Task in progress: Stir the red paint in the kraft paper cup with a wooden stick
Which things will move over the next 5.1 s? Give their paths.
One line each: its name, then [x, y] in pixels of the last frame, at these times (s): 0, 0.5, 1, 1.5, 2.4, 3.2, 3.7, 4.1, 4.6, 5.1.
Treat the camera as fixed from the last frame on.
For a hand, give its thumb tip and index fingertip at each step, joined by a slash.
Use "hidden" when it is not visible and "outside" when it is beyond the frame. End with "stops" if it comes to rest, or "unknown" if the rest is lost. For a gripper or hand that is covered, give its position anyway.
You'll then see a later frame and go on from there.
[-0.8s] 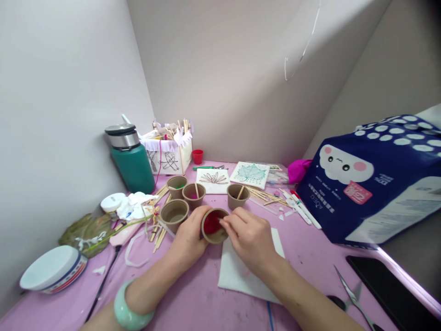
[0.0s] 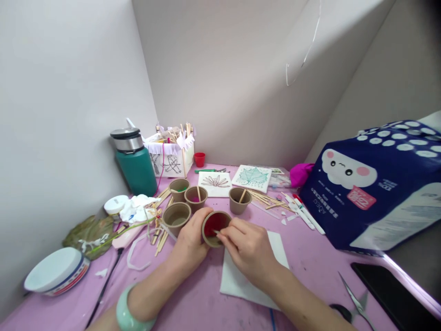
short wooden stick: [217, 232] [220, 228] [218, 237] [221, 234] [225, 227] [218, 233] [224, 233] stops
left hand: [214, 232]/[214, 211] [213, 234]/[215, 212] [213, 238]/[217, 217] [215, 237]/[219, 217] [215, 238]/[221, 219] [218, 239]/[222, 217] [221, 240]/[219, 219] stops
right hand: [224, 231]/[225, 240] [227, 228]/[226, 235] [223, 237]/[224, 242] [225, 230]/[227, 236] [229, 226]/[232, 235] [224, 230]/[226, 237] [246, 211]/[243, 207] [275, 197]/[280, 198] [271, 202]/[274, 199] [284, 196]/[283, 199]

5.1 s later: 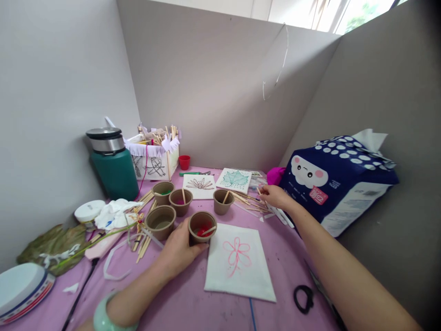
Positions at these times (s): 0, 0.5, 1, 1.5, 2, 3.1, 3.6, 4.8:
wooden stirring stick: hidden hidden hidden [254, 194] [260, 191] [214, 210] [211, 238] [202, 228]
left hand: [205, 242]/[202, 217] [205, 242]/[204, 219] [206, 243]/[205, 219] [205, 244]/[205, 220] [205, 244]/[205, 220] [207, 246]/[207, 220] [205, 240]/[208, 219] [201, 234]/[204, 214]
right hand: [263, 196]/[261, 199] [246, 198]/[249, 196] [258, 204]/[254, 200] [258, 199]/[261, 204] [257, 193]/[259, 184] [224, 200]/[223, 202] [229, 223]/[228, 226] [206, 225]/[209, 233]

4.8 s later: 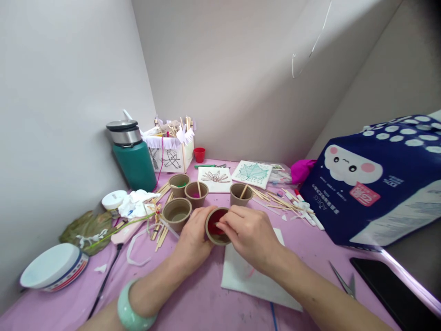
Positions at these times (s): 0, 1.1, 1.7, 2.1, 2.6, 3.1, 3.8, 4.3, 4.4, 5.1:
wooden stirring stick: [218, 224] [228, 218] [224, 219] [224, 221] [220, 222] [225, 220] [229, 222] [223, 228] [228, 225] [220, 230]
right hand: [223, 221]/[227, 230] [231, 215]/[235, 226] [229, 218]/[231, 224] [228, 218]/[231, 225] [226, 221]/[230, 228] [230, 216]/[231, 222] [238, 215]/[239, 222] [230, 224]/[233, 231] [234, 221]/[237, 227] [227, 225]/[230, 233]

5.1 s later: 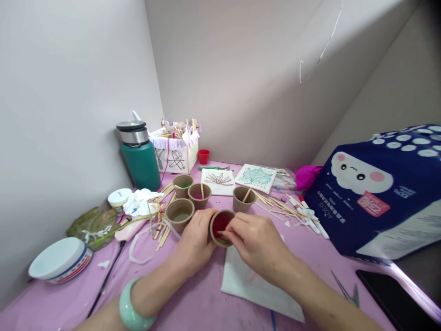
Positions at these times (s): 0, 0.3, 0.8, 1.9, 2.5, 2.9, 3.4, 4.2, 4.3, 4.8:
wooden stirring stick: [222, 233] [227, 226] [224, 232] [234, 219] [230, 222] [224, 225] [222, 228] [228, 225] stops
left hand: [219, 233]/[222, 214] [219, 232]/[223, 214] [220, 232]/[222, 212] [224, 235]/[228, 214] [220, 231]/[223, 212] [221, 231]/[222, 211] [221, 232]/[224, 212] [226, 241]/[226, 217] stops
right hand: [229, 228]/[232, 235] [232, 225]/[235, 234] [231, 226]/[235, 234] [236, 217]/[241, 227] [237, 222]/[242, 236] [232, 223]/[233, 231] [231, 225]/[233, 232] [232, 221]/[236, 228] [233, 215]/[241, 225] [232, 218]/[235, 223]

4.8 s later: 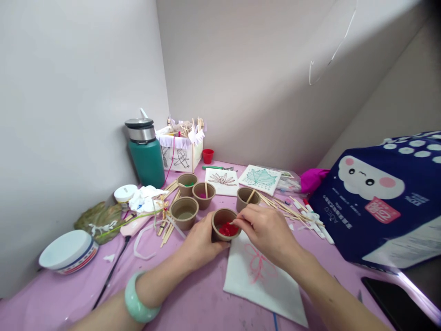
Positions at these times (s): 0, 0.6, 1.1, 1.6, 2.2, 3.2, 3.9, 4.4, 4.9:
kraft paper cup of water: [185, 212] [185, 212] [185, 213] [195, 219] [202, 215] [211, 214] stops
left hand: [226, 243]/[228, 216] [211, 273]/[208, 225] [193, 220]/[182, 191] [200, 228]/[193, 194] [201, 224]/[205, 188] [204, 222]/[218, 186] stops

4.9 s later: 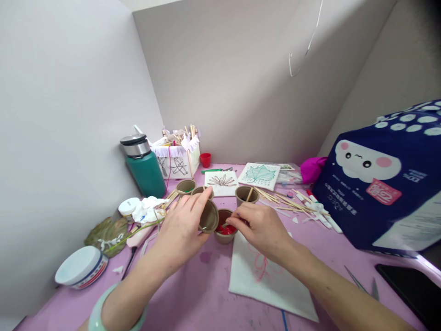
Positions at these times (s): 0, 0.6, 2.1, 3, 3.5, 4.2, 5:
wooden stirring stick: [227, 225] [227, 225] [230, 225] [230, 225] [234, 218] [227, 223] [233, 226]
kraft paper cup of water: [207, 216] [194, 217] [185, 216] stops
left hand: [203, 224]/[213, 188] [197, 223]/[190, 188] [227, 232]/[224, 207] [225, 230]/[225, 208] [226, 229]/[224, 208] [227, 230]/[226, 209] [228, 233]/[227, 210]
right hand: [230, 217]/[234, 224] [231, 216]/[236, 225] [239, 221]/[239, 229] [242, 223]/[241, 229] [245, 220]/[245, 228] [236, 223]/[236, 231] [242, 226]/[240, 233]

